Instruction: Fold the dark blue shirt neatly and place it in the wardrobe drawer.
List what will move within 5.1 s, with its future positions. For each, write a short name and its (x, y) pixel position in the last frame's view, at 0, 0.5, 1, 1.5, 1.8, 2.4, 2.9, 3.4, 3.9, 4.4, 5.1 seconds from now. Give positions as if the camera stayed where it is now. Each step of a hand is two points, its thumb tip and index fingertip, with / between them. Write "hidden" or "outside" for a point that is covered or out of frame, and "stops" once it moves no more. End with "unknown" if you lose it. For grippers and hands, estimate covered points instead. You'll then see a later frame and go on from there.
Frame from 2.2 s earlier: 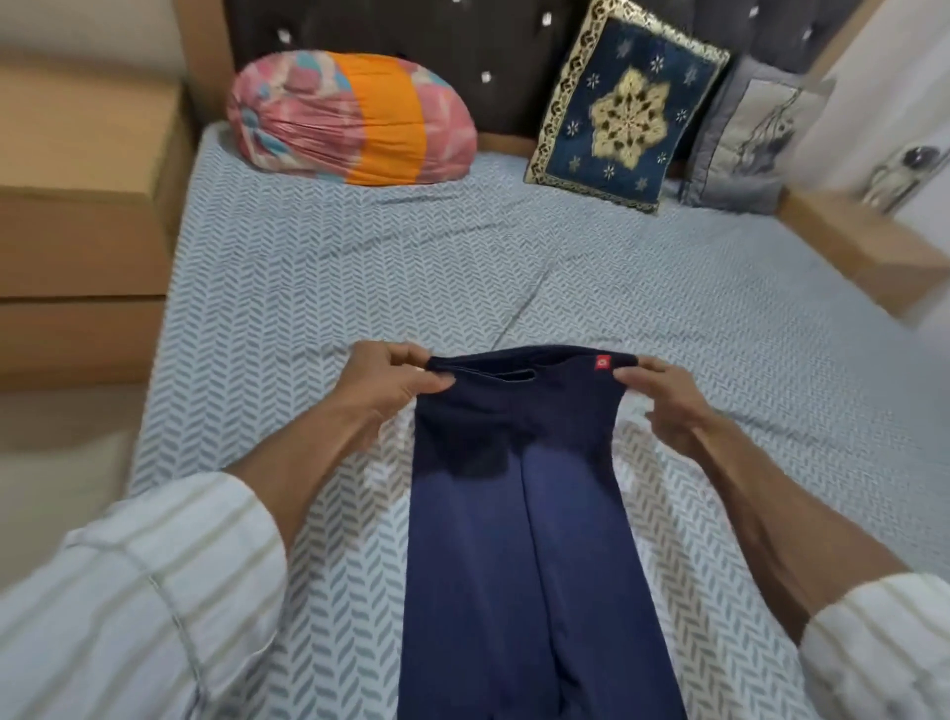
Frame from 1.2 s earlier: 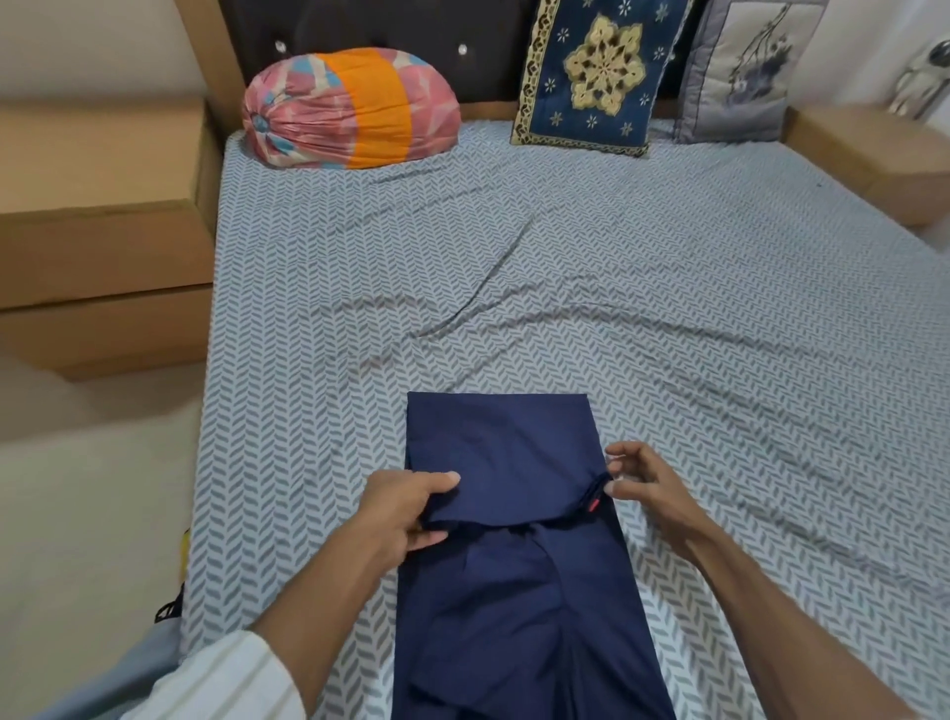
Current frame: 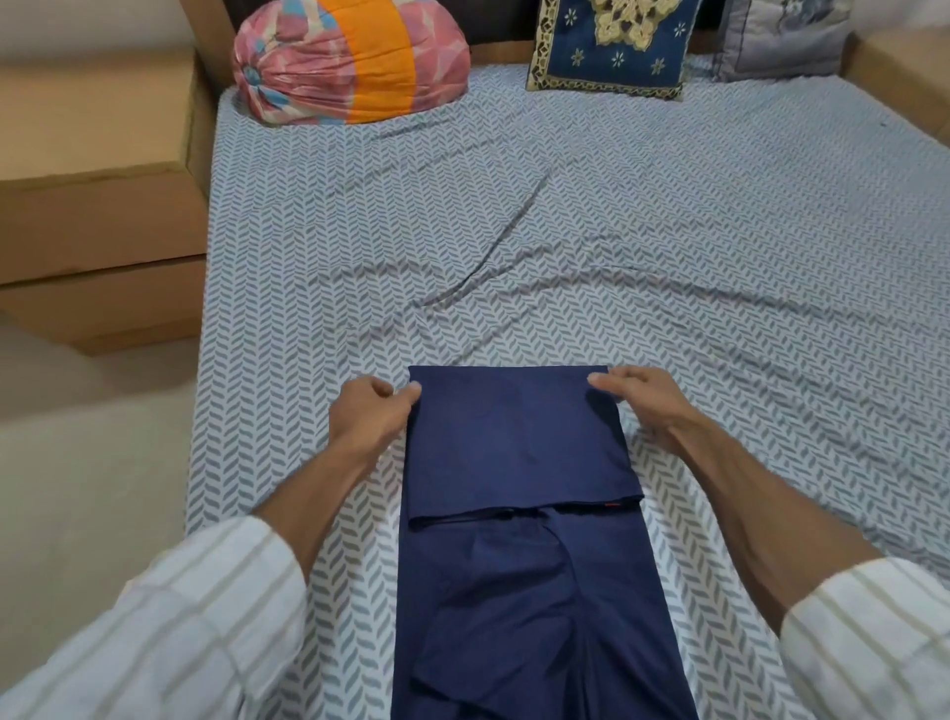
dark blue shirt: (527, 542) (530, 545) outside outside outside (548, 717) outside outside (536, 664) (488, 671) outside
left hand: (416, 382)/(400, 401) (426, 371)/(421, 367) (397, 550)/(396, 541) outside outside (396, 581)/(389, 602) (509, 708)/(496, 617) (452, 653)/(408, 630) (426, 679)/(429, 606) outside/(347, 716) (347, 676)/(312, 687)
right hand: (587, 378)/(608, 388) (595, 378)/(610, 378) (688, 533)/(690, 518) outside outside (646, 563)/(658, 577) (548, 694)/(551, 602) (610, 632)/(666, 597) (632, 644)/(614, 569) (613, 714)/(601, 677) (605, 657)/(633, 654)

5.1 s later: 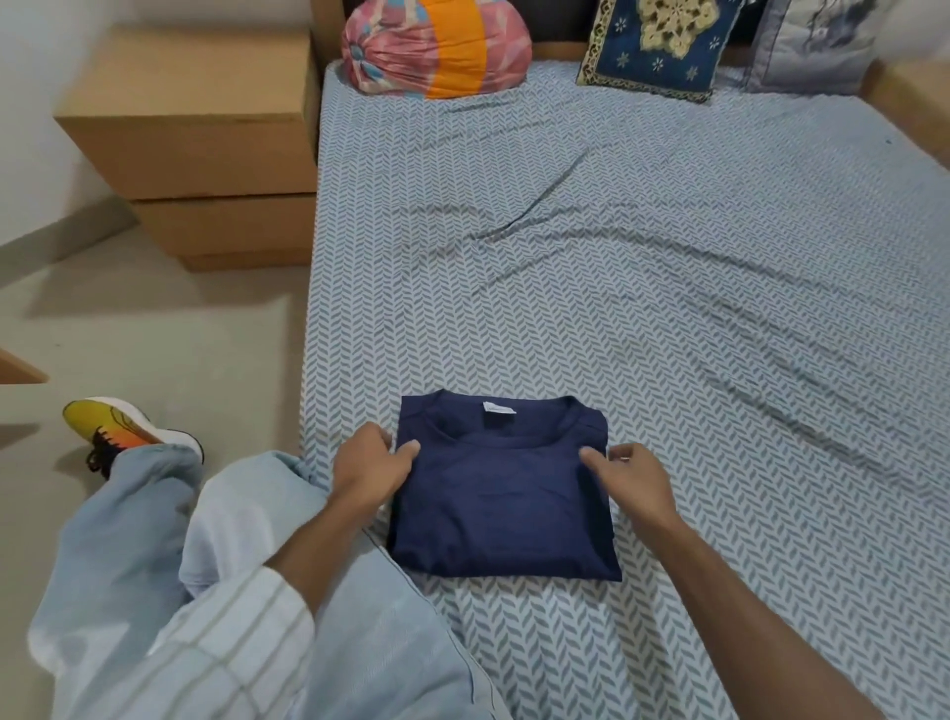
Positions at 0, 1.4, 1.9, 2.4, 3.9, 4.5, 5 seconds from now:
dark blue shirt: (503, 490) (163, 419) (20, 505) outside outside outside outside
left hand: (414, 441)/(391, 448) outside outside outside outside outside unknown
right hand: (583, 452)/(603, 460) (139, 391)/(122, 343) outside outside outside outside outside

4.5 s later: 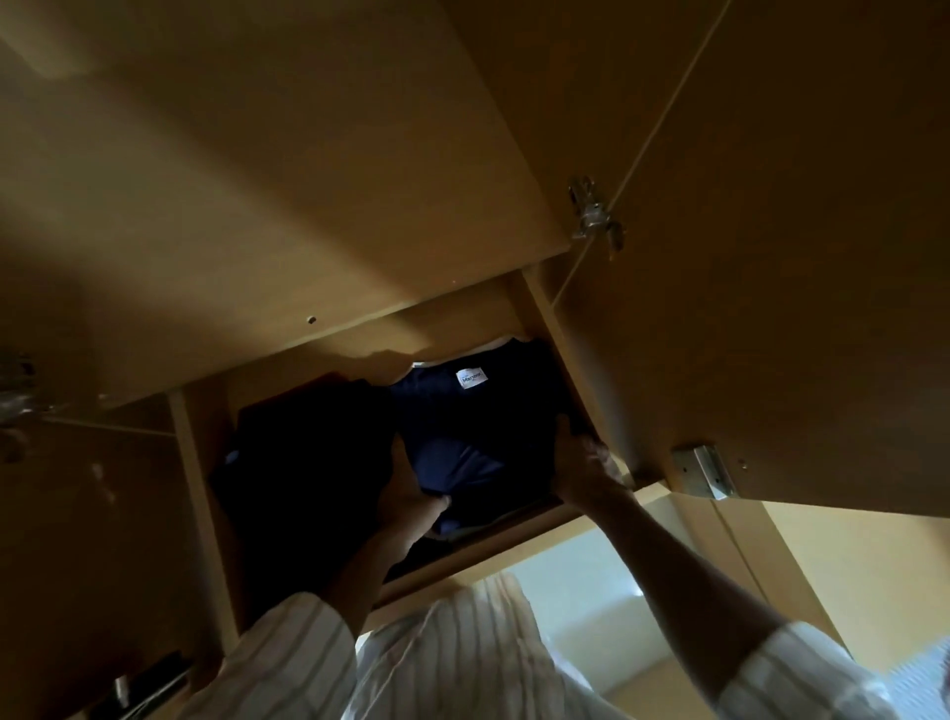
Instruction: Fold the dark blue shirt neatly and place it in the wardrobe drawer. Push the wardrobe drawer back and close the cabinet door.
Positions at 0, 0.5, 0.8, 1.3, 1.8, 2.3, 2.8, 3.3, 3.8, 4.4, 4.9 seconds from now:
dark blue shirt: (478, 435) (476, 434) (493, 430) (492, 419) (492, 419) (492, 419) (492, 419) (492, 419) (492, 419) (492, 419) (490, 430)
stack of folded black and red clothes: (304, 482) (304, 482) (304, 482) (304, 482) (304, 482) (304, 482) (304, 482) (304, 482) (316, 487) (297, 414) (301, 417)
wooden wardrobe drawer: (408, 453) (408, 453) (408, 453) (408, 453) (408, 453) (408, 453) (408, 453) (431, 439) (429, 443) (436, 439) (414, 456)
left hand: (450, 502)/(396, 426) (441, 501)/(384, 434) (472, 526)/(448, 490) outside outside outside (427, 642)/(423, 613) (349, 647)/(326, 630) (355, 639)/(321, 642) (363, 619)/(323, 603) (468, 607)/(455, 558)
right hand: (546, 453)/(562, 407) (573, 466)/(566, 431) (680, 580)/(661, 551) outside outside outside (573, 609)/(559, 587) (359, 584)/(308, 543) (338, 553)/(289, 520) (328, 471)/(263, 417) (491, 505)/(435, 433)

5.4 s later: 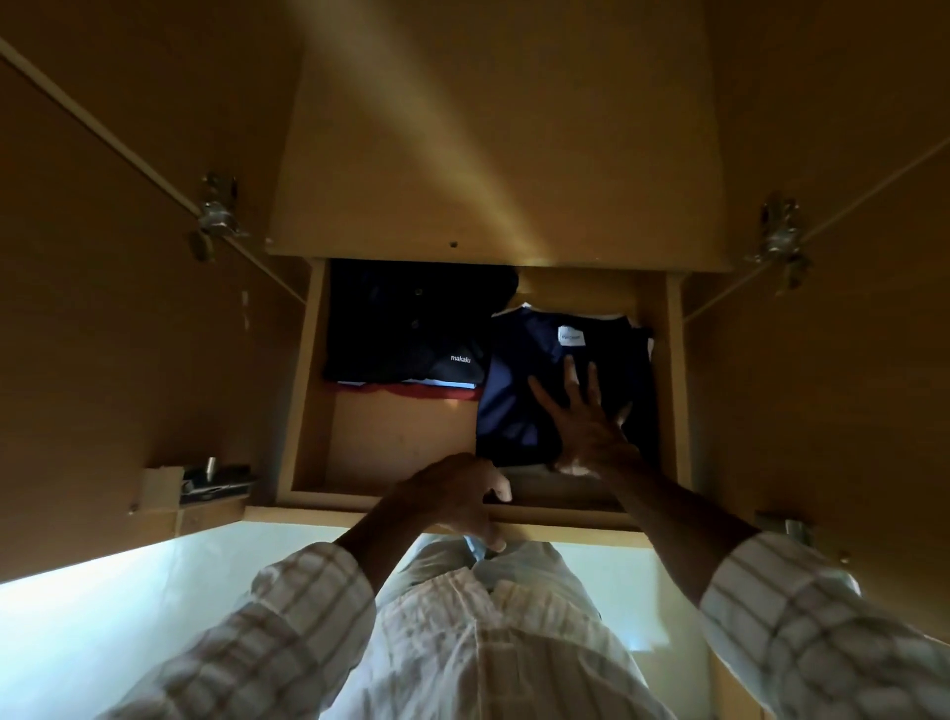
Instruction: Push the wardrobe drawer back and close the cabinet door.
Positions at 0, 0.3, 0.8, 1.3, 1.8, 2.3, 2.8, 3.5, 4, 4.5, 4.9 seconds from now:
dark blue shirt: (564, 389) (561, 335) (568, 327) (550, 309) hidden hidden hidden hidden hidden hidden hidden
wooden wardrobe drawer: (487, 404) (491, 415) (489, 410) (490, 387) (483, 333) (487, 289) (416, 286) stops
left hand: (504, 546)/(508, 498) (506, 544)/(509, 507) (482, 533)/(492, 507) (485, 477)/(500, 457) (487, 383)/(499, 286) (472, 317)/(502, 248) (491, 249)/(502, 242) outside (773, 569)/(754, 527) (524, 130)/(509, 99) (513, 77)/(511, 109)
right hand: (543, 471)/(535, 375) (547, 403)/(535, 318) (553, 328)/(568, 314) (601, 268)/(609, 241) (601, 266)/(610, 246) (608, 286)/(622, 239) (594, 319)/(615, 280) (828, 663)/(824, 646) (688, 543)/(725, 489) (547, 331)/(553, 240) (519, 287)/(553, 184)

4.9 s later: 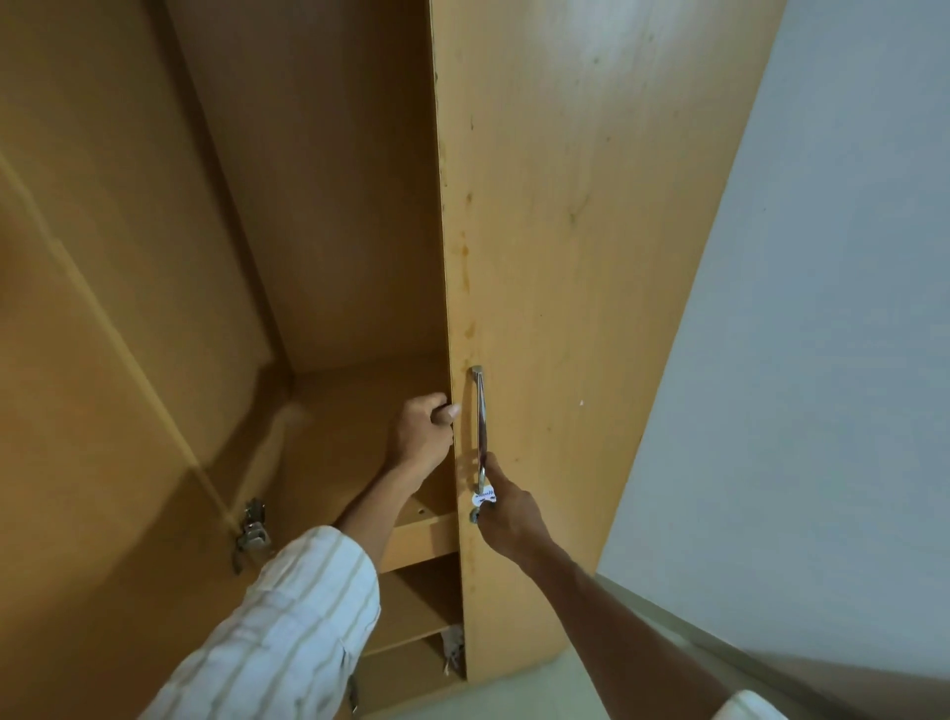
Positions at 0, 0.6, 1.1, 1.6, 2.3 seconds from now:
wooden wardrobe door with handle and sticker: (572, 297) (525, 458) (525, 458) (525, 458) (508, 319)
wooden wardrobe door with handle and lock: (89, 475) (89, 475) (12, 470) (276, 370) (285, 301)
left hand: (453, 406)/(456, 418) (301, 711)/(311, 671) outside (341, 628)/(358, 626) (437, 438)/(417, 458)
right hand: (485, 503)/(485, 445) outside/(322, 697) outside (391, 670)/(405, 685) (479, 482)/(482, 431)

